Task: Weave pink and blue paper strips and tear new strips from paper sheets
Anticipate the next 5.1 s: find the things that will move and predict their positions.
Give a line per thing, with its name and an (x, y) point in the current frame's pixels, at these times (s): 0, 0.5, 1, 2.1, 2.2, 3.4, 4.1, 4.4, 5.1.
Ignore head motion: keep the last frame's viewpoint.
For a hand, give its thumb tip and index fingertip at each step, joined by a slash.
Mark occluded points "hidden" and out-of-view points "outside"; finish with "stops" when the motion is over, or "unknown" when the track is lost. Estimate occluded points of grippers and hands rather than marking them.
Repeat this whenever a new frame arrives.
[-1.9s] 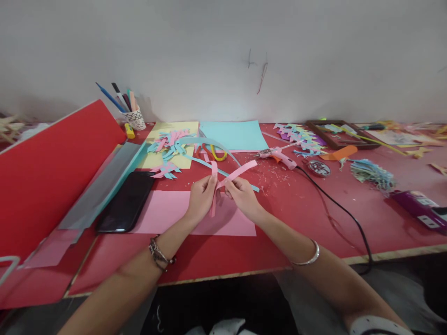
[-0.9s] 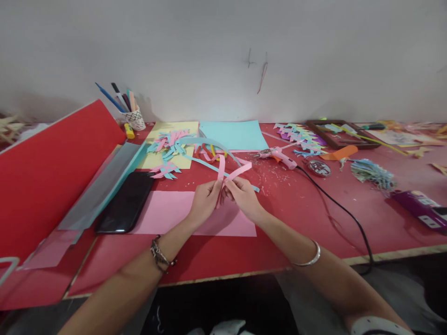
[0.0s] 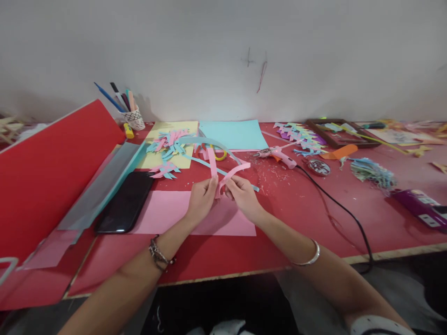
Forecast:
narrow pink paper strip: (213, 166) (216, 163) (211, 163) (204, 152) (200, 148) (185, 109) (217, 183) (212, 175) (236, 170)
narrow pink paper strip: (236, 169) (231, 160) (234, 162) (239, 160) (239, 158) (227, 147) (220, 171) (209, 167) (242, 163)
left hand: (218, 176)/(216, 199) (220, 179)/(217, 200) (215, 174)/(214, 196) (208, 161)/(205, 174) (202, 152)/(199, 169) (189, 107)/(200, 122) (197, 195)/(182, 208) (218, 206)/(218, 193) (202, 186)/(201, 191)
right hand: (226, 180)/(229, 191) (222, 181)/(226, 194) (223, 182)/(228, 193) (224, 185)/(230, 185) (224, 183)/(228, 181) (248, 152)/(250, 152) (239, 199)/(238, 203) (223, 201)/(222, 204) (286, 152)/(290, 158)

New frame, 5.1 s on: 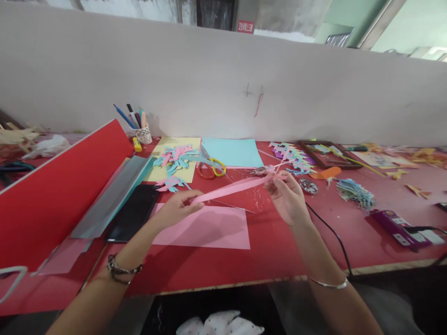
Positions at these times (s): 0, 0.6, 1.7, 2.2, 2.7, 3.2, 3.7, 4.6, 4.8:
narrow pink paper strip: (234, 190) (234, 204) stops
pink paper sheet: (201, 226) (201, 226) (210, 215) (225, 220) (216, 237) (221, 234) (217, 230) (220, 233) (220, 233)
left hand: (205, 203)/(204, 206) (200, 196)/(204, 183) (209, 248)/(208, 223) (203, 231)/(211, 219) (203, 253)/(220, 248) (198, 239)/(203, 238) (192, 227)/(189, 232) (185, 234)/(180, 239) (182, 234)/(180, 237)
right hand: (275, 178)/(278, 182) (266, 200)/(269, 187) (240, 227)/(238, 229) (197, 281)/(197, 257) (235, 254)/(226, 251) (238, 237)/(241, 243) (234, 223)/(236, 227) (213, 230)/(218, 233) (214, 228)/(219, 232)

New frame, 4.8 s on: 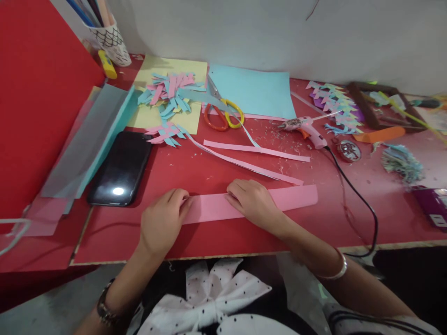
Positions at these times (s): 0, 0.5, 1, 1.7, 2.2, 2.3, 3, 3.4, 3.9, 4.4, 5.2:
left hand: (188, 199)/(185, 200) (186, 195)/(185, 198) (181, 195)/(183, 193) (200, 210)/(210, 197) (227, 262)/(234, 216) (227, 261)/(234, 216) (226, 261)/(232, 215) (213, 257)/(223, 217) (169, 248)/(179, 223) (260, 248)/(261, 211) (241, 257)/(248, 217)
right hand: (226, 195)/(231, 198) (228, 193)/(231, 198) (227, 194)/(229, 198) (227, 193)/(229, 197) (227, 191)/(229, 197) (228, 193)/(230, 197) (263, 190)/(266, 198) (272, 188)/(275, 196) (273, 188)/(276, 195) (274, 194)/(277, 196) (304, 193)/(298, 189)

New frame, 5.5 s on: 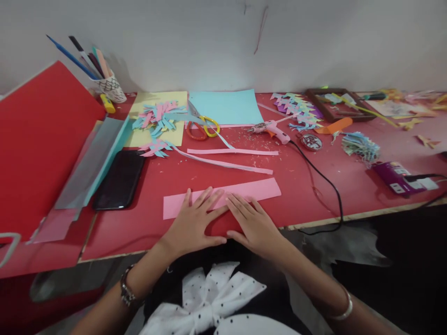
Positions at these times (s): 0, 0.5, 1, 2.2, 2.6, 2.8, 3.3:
pink paper sheet: (223, 197) (222, 197) (222, 197) (215, 201) (191, 201) (195, 205) (184, 211)
left hand: (224, 241)/(230, 205) (191, 244)/(198, 210) (180, 218)/(177, 209) (206, 189)/(199, 198) (168, 193)/(163, 201) (179, 194)/(174, 202) (210, 192)/(201, 201)
right hand: (227, 229)/(224, 202) (271, 219)/(270, 196) (245, 210)/(241, 192) (245, 188)/(244, 197) (272, 176)/(267, 178) (236, 193)/(233, 192) (220, 199)/(232, 206)

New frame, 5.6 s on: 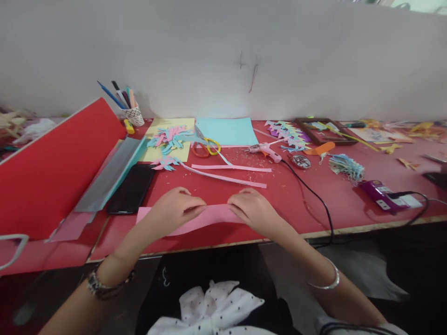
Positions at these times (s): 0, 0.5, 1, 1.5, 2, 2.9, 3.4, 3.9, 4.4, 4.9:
pink paper sheet: (203, 216) (212, 210) (214, 200) (219, 210) (216, 205) (219, 203) stops
left hand: (207, 205)/(205, 211) (180, 198)/(177, 208) (174, 197)/(176, 198) (211, 221)/(209, 201) (204, 209)/(203, 211) (207, 219)/(211, 216) (198, 212)/(196, 213) (196, 210)/(192, 212) (191, 209)/(189, 213) (184, 208)/(179, 217)
right hand: (226, 206)/(228, 211) (237, 200)/(239, 207) (242, 206)/(238, 208) (235, 213)/(232, 197) (230, 202)/(227, 200) (227, 215)/(225, 215) (220, 208)/(225, 212) stops

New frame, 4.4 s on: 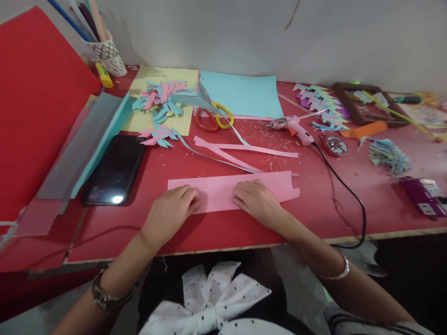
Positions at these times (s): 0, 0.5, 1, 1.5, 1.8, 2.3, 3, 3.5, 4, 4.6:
left hand: (195, 200)/(192, 204) (185, 199)/(179, 208) (232, 245)/(232, 208) (189, 249)/(195, 211) (172, 251)/(175, 213) (239, 246)/(233, 206) (238, 247)/(234, 208) (252, 243)/(252, 205) unknown
right hand: (230, 198)/(235, 201) (230, 197)/(235, 201) (230, 197)/(234, 201) (231, 197)/(235, 200) (230, 197)/(234, 199) (235, 200)/(240, 199) (266, 192)/(271, 200) (266, 194)/(269, 199) (260, 200)/(270, 198) (292, 195)/(291, 198)

